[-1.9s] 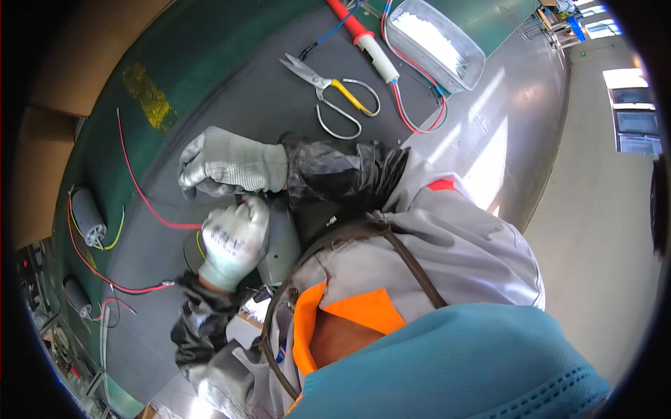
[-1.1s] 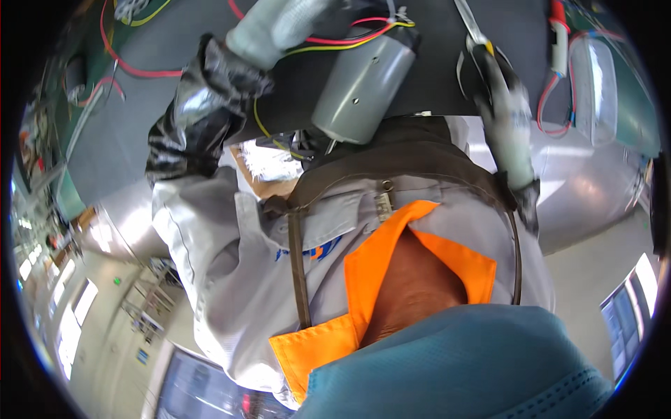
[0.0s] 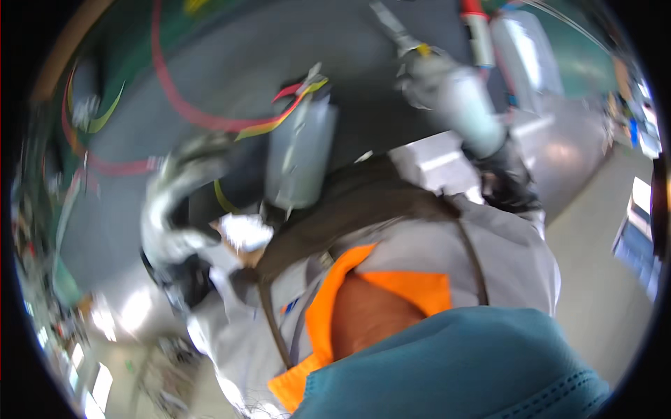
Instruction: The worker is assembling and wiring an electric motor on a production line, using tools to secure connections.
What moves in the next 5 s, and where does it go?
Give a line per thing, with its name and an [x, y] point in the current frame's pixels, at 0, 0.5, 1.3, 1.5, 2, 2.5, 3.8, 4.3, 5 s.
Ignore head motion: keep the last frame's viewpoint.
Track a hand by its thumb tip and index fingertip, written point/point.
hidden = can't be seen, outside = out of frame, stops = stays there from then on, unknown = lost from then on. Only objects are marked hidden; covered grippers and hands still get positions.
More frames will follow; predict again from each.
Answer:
gray cylindrical motor with wires: [300, 149] outside outside stops
scissors with yellow handle: [415, 50] [428, 47] stops
red and white test probe: [477, 26] [477, 26] [477, 26] [477, 26] [477, 26] [477, 26] [473, 5] [487, 28] [487, 28]
blue cable with black clip: outside outside [372, 6] [402, 25] [468, 80] [433, 49] [459, 67] outside outside
left hand: [220, 238]/[228, 166] outside [260, 223]/[266, 220] [261, 116]/[272, 105] [287, 37]/[316, 39] [283, 52]/[311, 40] [274, 54]/[309, 48] [128, 151]/[112, 162] [306, 29]/[299, 2]
right hand: [402, 91]/[401, 70] [273, 4]/outside [333, 104]/[334, 102] [343, 124]/[329, 112] [349, 58]/[343, 11] [385, 44]/outside [457, 47]/[458, 8] [423, 27]/[421, 16] outside

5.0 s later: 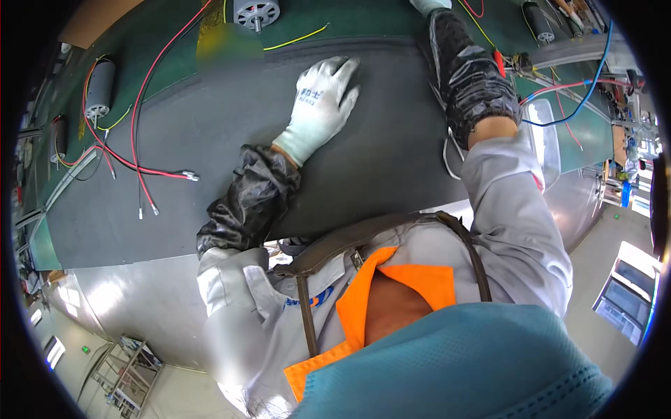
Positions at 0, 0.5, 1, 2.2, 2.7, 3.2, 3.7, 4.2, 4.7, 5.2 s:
gray cylindrical motor with wires: hidden [348, 135] [323, 111] [323, 178] [349, 180] [358, 194] [369, 189] [378, 192] [384, 193] [374, 193]
white zip tie: hidden hidden hidden hidden [387, 177] [359, 167] [390, 146] [402, 147] [405, 130] [399, 114]
left hand: [355, 90]/[355, 61] [347, 100]/[357, 65] [272, 161]/[275, 126] [335, 137]/[315, 143] [344, 160]/[330, 161] [357, 159]/[359, 173] [371, 145]/[370, 142] [390, 143]/[394, 137] [392, 154]/[394, 134] [398, 161]/[401, 150]
right hand: outside [383, 192]/[376, 144] [309, 228]/[293, 229] [540, 110]/[546, 110] [427, 162]/[420, 136] [404, 178]/[384, 172] [408, 140]/[416, 94] [405, 144]/[392, 105] [431, 121]/[429, 120] [425, 129]/[413, 123]

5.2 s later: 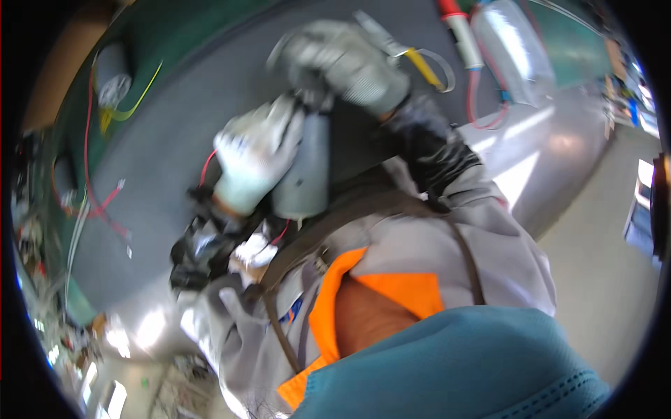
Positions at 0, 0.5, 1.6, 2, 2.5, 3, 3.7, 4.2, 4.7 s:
gray cylindrical motor with wires: [304, 162] [297, 162] [314, 145] [314, 145] [302, 157] outside stops
scissors with yellow handle: [404, 52] [404, 52] [387, 92] [370, 90] [430, 49] stops
blue cable with black clip: outside outside outside outside outside outside [364, 30] [468, 116] [487, 88]
white zip tie: [281, 58] [279, 89] [306, 73] [286, 89] [263, 110] [242, 131] stops
left hand: [296, 115]/[291, 100] [283, 137]/[279, 115] [259, 69]/[274, 41] [229, 62]/[257, 51] [301, 194]/[269, 133] [193, 35]/[204, 35] [258, 184]/[266, 182] [290, 51]/[299, 40] [304, 39]/[332, 40]
right hand: [307, 60]/[290, 60] [245, 48]/[244, 53] [401, 116]/[381, 85] [371, 114]/[363, 66] [324, 151]/[346, 151] [368, 42]/[359, 28] [324, 129]/[311, 119] [362, 67]/[348, 25] [372, 60]/[368, 20]

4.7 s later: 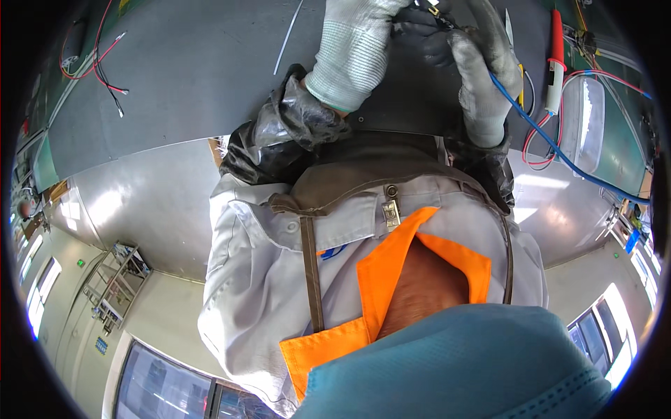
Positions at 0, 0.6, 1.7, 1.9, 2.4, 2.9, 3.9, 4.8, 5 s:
red and white test probe: [556, 63] [556, 63] outside outside outside [549, 55] hidden [563, 71] [563, 71]
blue cable with black clip: [540, 131] [532, 138] [541, 105] [553, 119] [559, 128] [535, 103] [558, 50] stops
left hand: outside outside/[429, 3] outside outside outside outside [279, 112]/[292, 97] outside outside
right hand: [459, 39]/[477, 4] [447, 38]/outside [493, 0]/outside outside outside [547, 72]/[561, 54] unknown

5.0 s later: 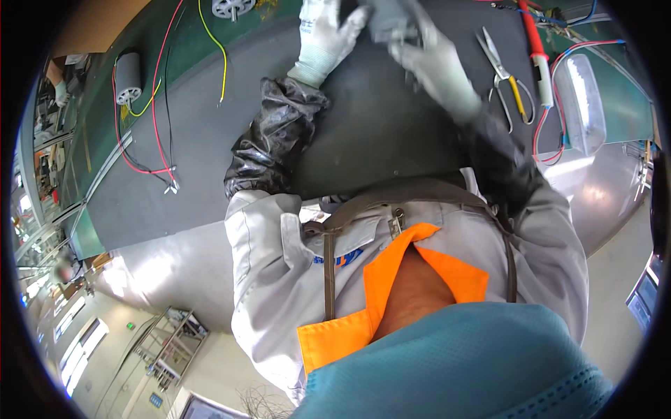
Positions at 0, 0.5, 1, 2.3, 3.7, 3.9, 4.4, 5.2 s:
gray cylindrical motor with wires: [390, 19] [389, 126] [340, 111] [404, 147] [411, 147] [412, 145] [412, 148] [424, 146]
white zip tie: hidden hidden hidden [411, 100] [424, 124] [427, 122] [422, 91] [443, 95]
left hand: [367, 11]/outside [309, 88]/[316, 83] [297, 71]/[293, 103] [363, 99]/[371, 104] [383, 87]/[385, 79] [387, 81]/[387, 81] [394, 92]/[393, 81] [430, 77]/[430, 67]
right hand: [393, 43]/[395, 4] [403, 92]/[393, 76] [411, 172]/[387, 160] [444, 84]/[430, 68] [443, 67]/[435, 37] [446, 119]/[443, 91] [440, 78]/[428, 54] [447, 76]/[435, 65]

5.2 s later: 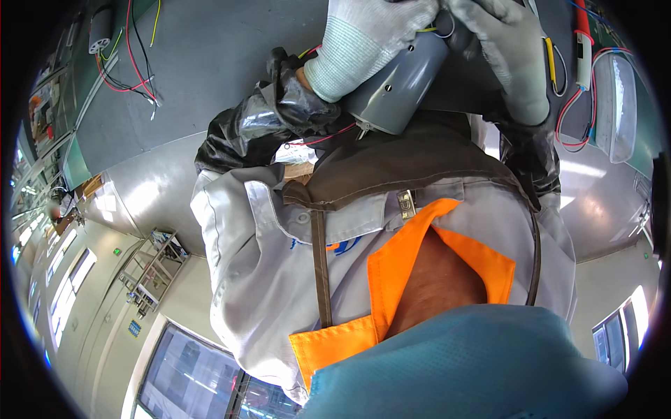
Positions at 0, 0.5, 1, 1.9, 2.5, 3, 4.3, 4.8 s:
scissors with yellow handle: [547, 44] [547, 44] [547, 44] [547, 44] [504, 49] [536, 87] [572, 34] [572, 34]
white zip tie: [449, 27] [449, 1] outside outside outside hidden hidden hidden
left hand: outside [396, 3]/outside [401, 22]/[400, 8] [408, 29]/[405, 14] [439, 3]/[440, 3] outside unknown
right hand: [455, 0]/outside outside outside [510, 14]/outside [502, 91]/[515, 64] [528, 116]/[535, 74] outside unknown

